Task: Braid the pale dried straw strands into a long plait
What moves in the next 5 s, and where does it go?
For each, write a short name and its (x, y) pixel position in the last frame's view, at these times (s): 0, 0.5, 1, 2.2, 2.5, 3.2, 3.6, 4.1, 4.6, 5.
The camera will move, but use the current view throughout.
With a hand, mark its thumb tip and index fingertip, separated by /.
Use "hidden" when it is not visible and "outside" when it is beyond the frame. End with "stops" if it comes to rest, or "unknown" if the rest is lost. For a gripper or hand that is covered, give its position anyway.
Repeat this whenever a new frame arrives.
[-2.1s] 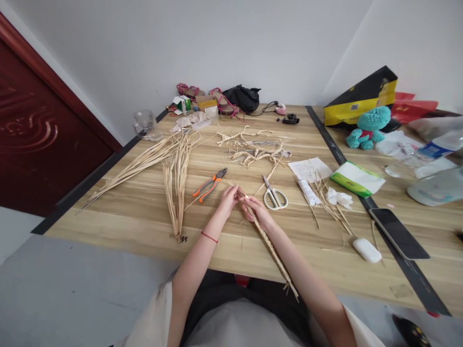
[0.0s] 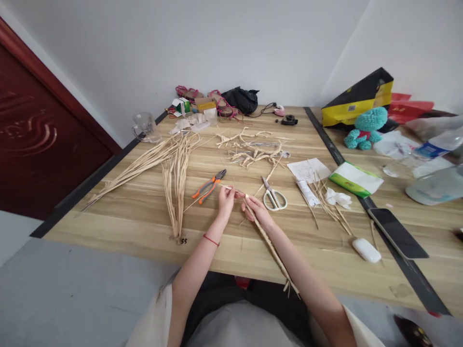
left hand: (237, 188)/(233, 188) (236, 188)/(232, 188) (241, 193)/(243, 190) (242, 195)/(245, 194) (240, 193)/(243, 193) (243, 192)/(245, 195) (243, 193)/(245, 195) (243, 193)/(246, 195) (245, 193)/(245, 196) (241, 192)/(242, 192)

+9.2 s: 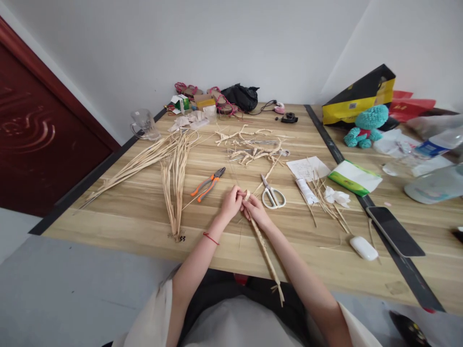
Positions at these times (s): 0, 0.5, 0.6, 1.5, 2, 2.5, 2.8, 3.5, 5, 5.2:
left hand: (240, 197)/(243, 196) (240, 194)/(241, 192) (240, 194)/(241, 192) (243, 192)/(231, 178) (246, 194)/(246, 191) stops

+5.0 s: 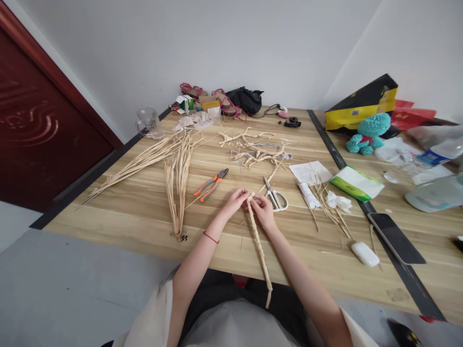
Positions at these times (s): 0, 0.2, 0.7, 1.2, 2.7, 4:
long braided straw plait: (259, 247) (260, 247) (259, 249) (259, 249) (249, 251) (245, 249)

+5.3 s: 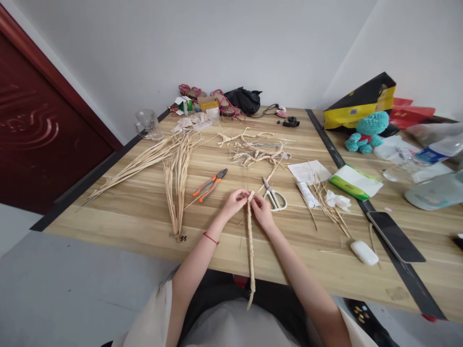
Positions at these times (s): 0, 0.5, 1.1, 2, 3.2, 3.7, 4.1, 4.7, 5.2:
long braided straw plait: (251, 249) (249, 248) (248, 249) (250, 248) (243, 248) (242, 247) (238, 247) (232, 245) (245, 252)
right hand: (251, 200)/(247, 194) (250, 200)/(248, 194) (250, 202)/(247, 196) (252, 200)/(248, 194) (251, 201)/(247, 198) (250, 202)/(247, 200) (250, 202)/(248, 202) (249, 203)/(249, 204) (249, 203)/(252, 206)

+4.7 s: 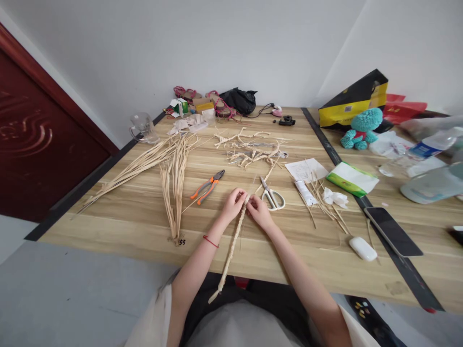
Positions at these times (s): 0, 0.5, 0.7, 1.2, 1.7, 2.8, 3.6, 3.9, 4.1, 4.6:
long braided straw plait: (232, 247) (245, 253) (250, 255) (253, 253) (254, 252) (237, 245) stops

